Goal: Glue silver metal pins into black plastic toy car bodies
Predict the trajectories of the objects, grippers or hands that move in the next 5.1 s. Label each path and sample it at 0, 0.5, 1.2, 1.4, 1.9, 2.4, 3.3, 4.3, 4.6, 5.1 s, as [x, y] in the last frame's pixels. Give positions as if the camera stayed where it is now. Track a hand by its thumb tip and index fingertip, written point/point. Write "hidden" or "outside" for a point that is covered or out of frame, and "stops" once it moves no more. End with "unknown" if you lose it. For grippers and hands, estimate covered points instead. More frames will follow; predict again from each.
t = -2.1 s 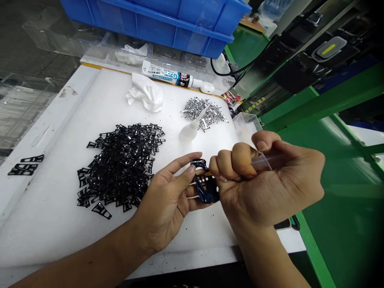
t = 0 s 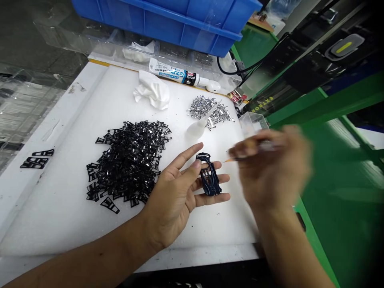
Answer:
black toy car body: [208, 174] [210, 175] [210, 176] [210, 176] [210, 176] [208, 173] [210, 178] [239, 272] [240, 270] [226, 203]
clear syringe with orange tip: [258, 149] [286, 164] [282, 173] [286, 172] [286, 173] [320, 154] [250, 156] stops
left hand: [203, 162]/[202, 146] [204, 162]/[208, 146] [205, 164]/[211, 147] [205, 163]/[210, 147] [204, 164]/[209, 147] [204, 160]/[206, 146] [213, 166]/[218, 153] [253, 269]/[295, 264] [253, 268]/[298, 266] [230, 186]/[240, 176]
right hand: [287, 118]/[261, 147] [346, 128]/[305, 147] [314, 132]/[288, 160] [307, 141]/[285, 163] [306, 143]/[294, 167] [366, 122]/[314, 132] [287, 165]/[269, 185] [157, 164]/[159, 163] [158, 163]/[158, 165] [273, 182]/[271, 168]

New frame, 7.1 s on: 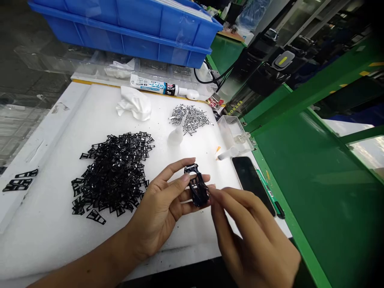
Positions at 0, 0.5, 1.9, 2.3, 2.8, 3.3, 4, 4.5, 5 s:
black toy car body: [197, 185] [195, 183] [226, 209] [225, 209] [231, 212] [217, 199] [210, 187] [215, 196] [212, 193]
left hand: [191, 174]/[194, 160] [192, 175]/[194, 160] [222, 215]/[212, 215] [219, 219]/[211, 215] [221, 221]/[213, 216] [208, 200]/[203, 203] [205, 189]/[201, 167] [219, 208]/[216, 179] [211, 199]/[211, 177]
right hand: [218, 205]/[213, 195] [213, 202]/[200, 186] [234, 211]/[239, 221] [235, 213]/[242, 219] unknown

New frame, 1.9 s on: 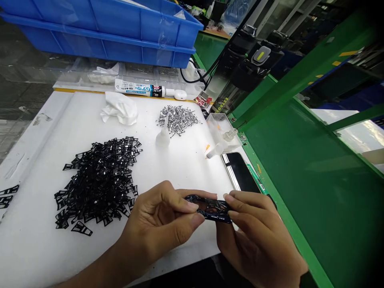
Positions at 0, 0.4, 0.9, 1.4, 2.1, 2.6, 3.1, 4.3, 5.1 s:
black toy car body: [209, 209] [208, 209] [210, 212] [200, 199] [192, 188] [196, 196] [196, 193] hidden hidden
left hand: [202, 216]/[191, 216] [200, 220]/[190, 217] [202, 222]/[192, 218] [189, 202]/[183, 205] [187, 190]/[183, 168] [200, 208]/[196, 180] [194, 200]/[193, 177] unknown

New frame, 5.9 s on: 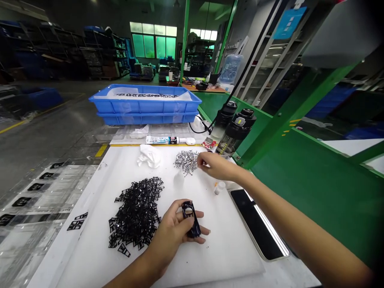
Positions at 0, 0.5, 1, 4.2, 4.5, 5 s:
black toy car body: [191, 219] [193, 227] [187, 230] [177, 211] [181, 216] [180, 215]
translucent glue bottle with long nozzle: [179, 179] [179, 179] [179, 179] [211, 187] [175, 173] [173, 175]
left hand: [196, 212]/[192, 203] [197, 210]/[197, 210] [188, 207]/[191, 216] [183, 204]/[183, 210] [185, 209]/[185, 214] [188, 209]/[189, 218]
right hand: [195, 165]/[197, 162] [195, 208]/[196, 208] [192, 196]/[195, 194] [208, 168]/[208, 173] [174, 178]/[174, 170] [235, 163]/[238, 158]

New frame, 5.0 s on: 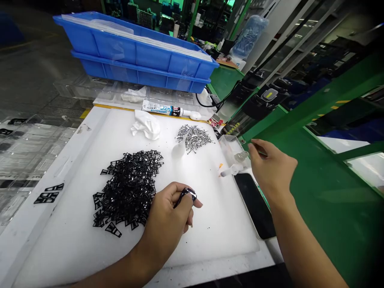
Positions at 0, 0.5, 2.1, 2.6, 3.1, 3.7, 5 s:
black toy car body: [186, 197] [187, 197] [184, 195] [187, 198] [186, 197] [197, 199] [197, 199]
clear syringe with orange tip: [228, 171] [228, 171] [228, 171] [228, 171] [254, 170] [242, 171] [236, 176]
thin metal tweezers: [259, 151] [237, 167] hidden hidden hidden hidden hidden
left hand: [196, 191]/[196, 201] [195, 189]/[195, 191] [193, 188]/[186, 189] [194, 189]/[188, 192] [193, 189]/[189, 190] [192, 185]/[195, 173] [190, 186]/[193, 175]
right hand: [252, 145]/[255, 140] [267, 158]/[280, 142] unknown

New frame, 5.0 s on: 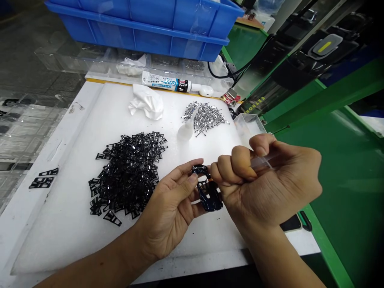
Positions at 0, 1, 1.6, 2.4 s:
black toy car body: [208, 189] [203, 183] stops
clear syringe with orange tip: [259, 163] hidden [265, 164] [256, 172]
left hand: [199, 174]/[203, 160] [195, 170]/[199, 158] stops

